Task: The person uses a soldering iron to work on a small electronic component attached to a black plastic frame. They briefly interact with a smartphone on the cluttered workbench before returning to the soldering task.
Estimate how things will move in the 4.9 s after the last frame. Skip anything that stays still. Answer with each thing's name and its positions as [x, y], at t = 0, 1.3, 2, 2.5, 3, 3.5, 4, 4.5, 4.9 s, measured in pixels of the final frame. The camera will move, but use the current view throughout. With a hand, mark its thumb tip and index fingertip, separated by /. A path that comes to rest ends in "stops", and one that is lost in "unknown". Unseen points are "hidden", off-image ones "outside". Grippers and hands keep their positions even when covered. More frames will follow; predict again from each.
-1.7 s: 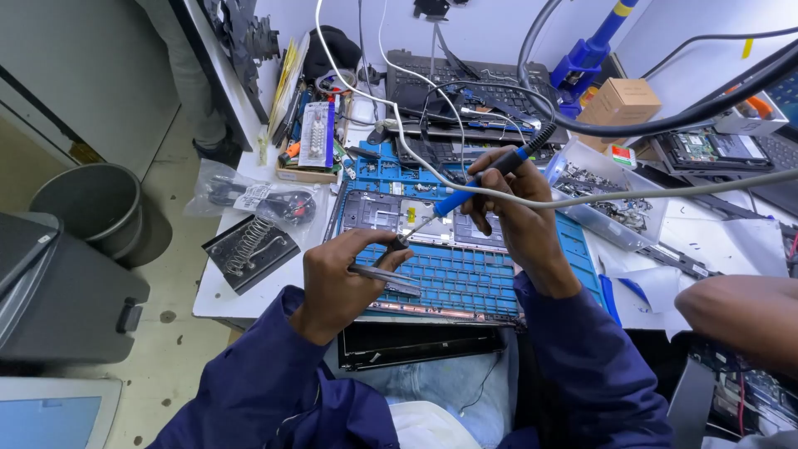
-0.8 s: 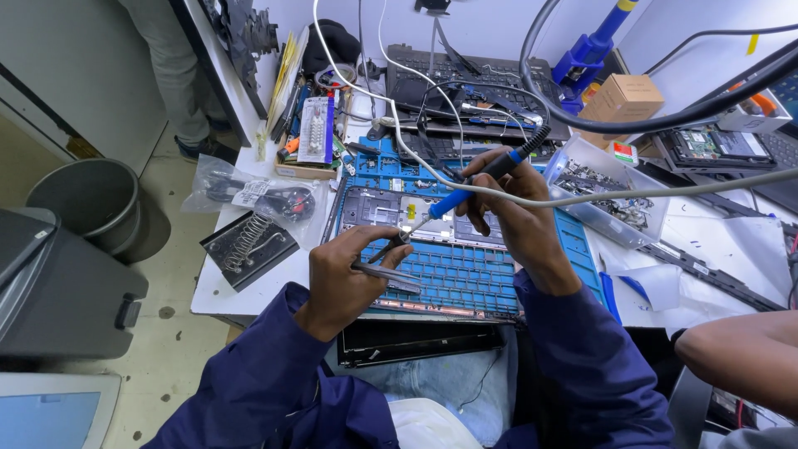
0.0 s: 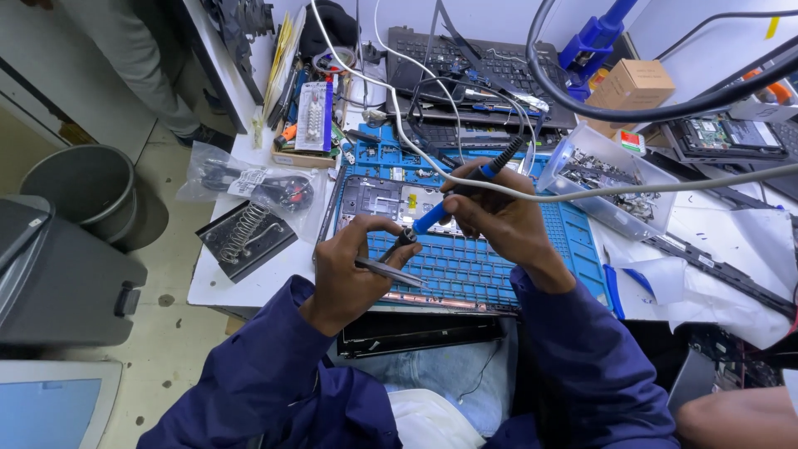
blue and black soldering iron: [449, 206] [437, 216] [437, 217] [439, 213] [435, 218] [429, 225] [426, 227] [398, 187] [386, 185]
metal tweezers: [389, 272] [375, 259] [350, 230] [364, 233] [378, 236] [376, 232] [390, 242] [365, 213] [366, 212]
left hand: [416, 243]/[401, 226] [414, 246]/[409, 216] [413, 255]/[389, 225] [413, 246]/[412, 224] [421, 258]/[406, 227] [421, 265]/[401, 235] [422, 255]/[417, 241] [400, 227]/[398, 217] [390, 220]/[388, 219]
right hand: [443, 202]/[440, 186] [427, 203]/[428, 206] [428, 206]/[433, 210] [432, 198]/[435, 204] [426, 202]/[430, 208] [420, 209]/[425, 214] [417, 222]/[416, 218] [409, 171]/[410, 127] [459, 107]/[456, 90]

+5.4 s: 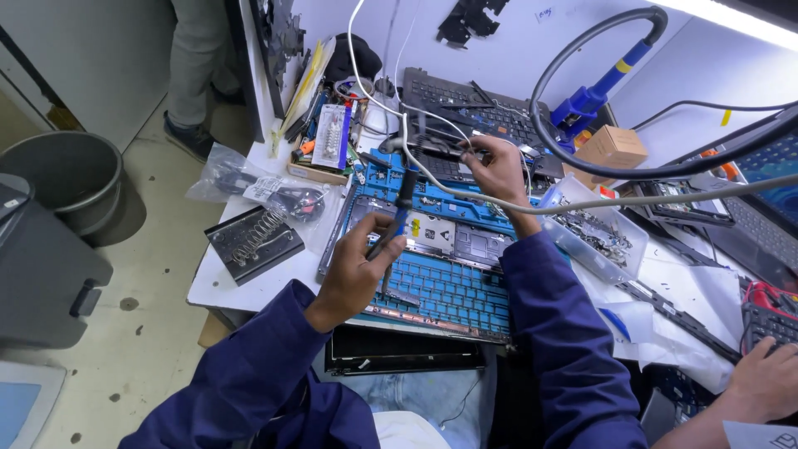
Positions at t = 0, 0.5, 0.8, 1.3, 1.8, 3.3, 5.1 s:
blue and black soldering iron: [403, 207] [326, 166] [265, 156] [417, 244] [469, 265] [505, 352] hidden
metal tweezers: [380, 241] [316, 203] [267, 196] [360, 243] [448, 288] [424, 332] hidden
left hand: [403, 236]/[401, 234] [334, 204]/[341, 201] [288, 191]/[295, 187] [397, 282]/[391, 264] [420, 283]/[440, 258] [487, 356]/[466, 288] unknown
right hand: [465, 153]/[461, 143] [492, 145]/[488, 135] [508, 148]/[506, 139] [432, 173]/[442, 149] [490, 327]/[471, 284] [516, 372]/[505, 357] [439, 150]/[442, 110]

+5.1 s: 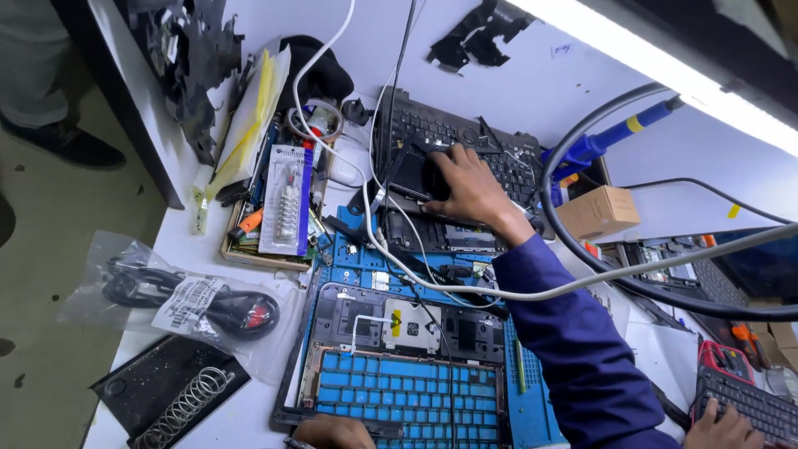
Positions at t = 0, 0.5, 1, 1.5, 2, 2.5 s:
black smartphone: [420, 175] [453, 184] [482, 204] [478, 206] [436, 199] [429, 210]
right hand: [428, 210]/[433, 157] [463, 221]/[469, 158] [478, 233]/[502, 170] [475, 240]/[498, 172] [442, 233]/[439, 172] [432, 244]/[443, 183]

